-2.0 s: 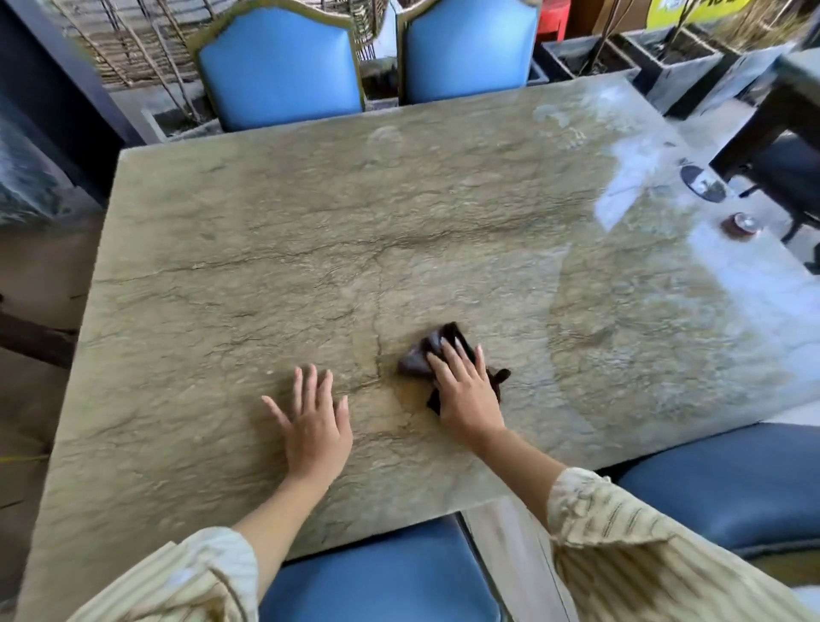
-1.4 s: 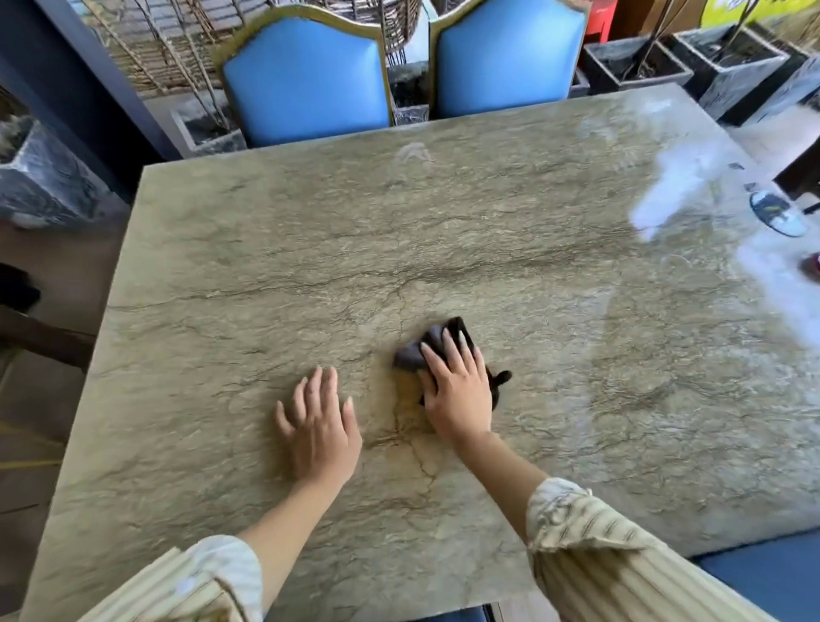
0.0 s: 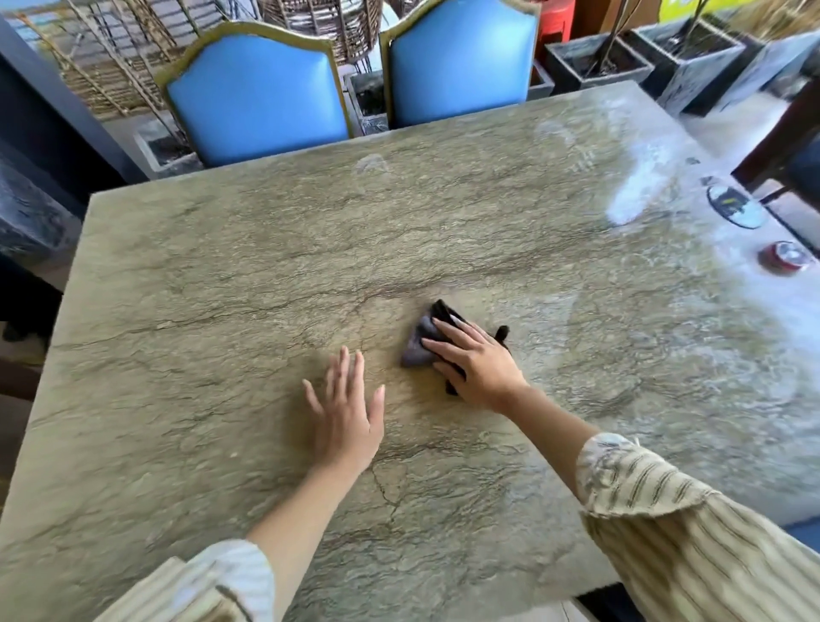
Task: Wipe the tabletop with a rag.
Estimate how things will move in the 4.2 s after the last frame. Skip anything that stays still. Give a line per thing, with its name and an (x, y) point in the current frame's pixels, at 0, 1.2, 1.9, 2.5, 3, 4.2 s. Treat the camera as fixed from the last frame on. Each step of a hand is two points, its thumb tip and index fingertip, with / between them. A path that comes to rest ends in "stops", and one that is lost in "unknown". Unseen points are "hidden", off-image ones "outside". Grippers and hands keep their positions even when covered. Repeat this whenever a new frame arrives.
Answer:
dark grey rag: (439, 339) (475, 342) (513, 430) (458, 524) (495, 509) (188, 619)
left hand: (383, 384)/(361, 352) (407, 380)/(391, 349) (394, 392)/(375, 351) (308, 569)/(300, 503) (279, 593)/(270, 525) outside/(134, 591)
right hand: (447, 355)/(439, 336) (477, 362)/(475, 341) (507, 458)/(507, 428) (460, 549)/(453, 513) (481, 542)/(482, 504) outside

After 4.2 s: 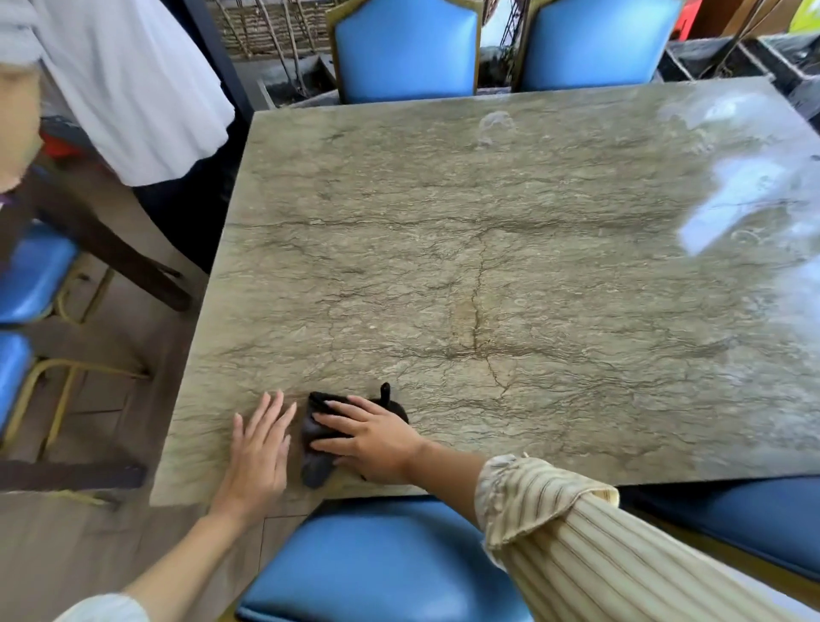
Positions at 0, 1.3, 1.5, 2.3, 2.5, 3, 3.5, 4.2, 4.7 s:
dark grey rag: (333, 432) (695, 368) (755, 355) outside outside outside outside outside outside
left hand: (287, 435)/(292, 405) (528, 399)/(511, 343) (595, 389)/(570, 333) (762, 383)/(738, 343) (792, 367)/(777, 328) outside outside outside outside
right hand: (336, 456)/(319, 439) (683, 382)/(688, 354) (743, 369)/(747, 342) outside outside outside outside outside outside

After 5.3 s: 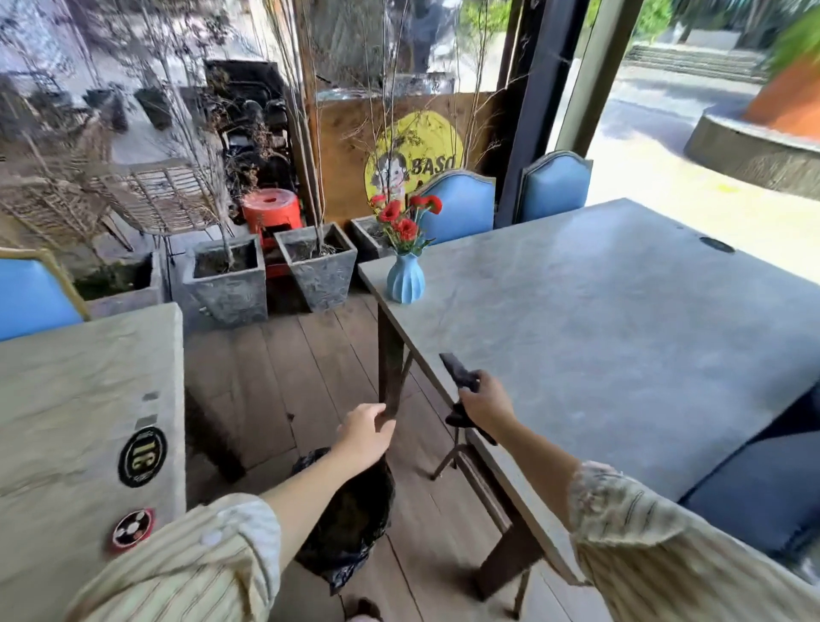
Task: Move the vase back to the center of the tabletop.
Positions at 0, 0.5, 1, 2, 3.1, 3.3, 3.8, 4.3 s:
dark grey rag: (463, 386) (448, 330) (440, 353) (440, 353) (440, 353) (440, 353) hidden hidden
blue vase with red flowers: (406, 269) (406, 269) (406, 269) (397, 274) (107, 455) (27, 526) outside outside
left hand: (392, 418)/(384, 406) (366, 356)/(362, 352) (380, 322)/(371, 310) (373, 300)/(350, 278) (59, 599)/outside outside outside outside
right hand: (467, 388)/(466, 380) (445, 345)/(444, 332) (420, 306)/(428, 297) (386, 291)/(407, 277) (80, 515)/(125, 444) (6, 592)/(60, 509) outside outside

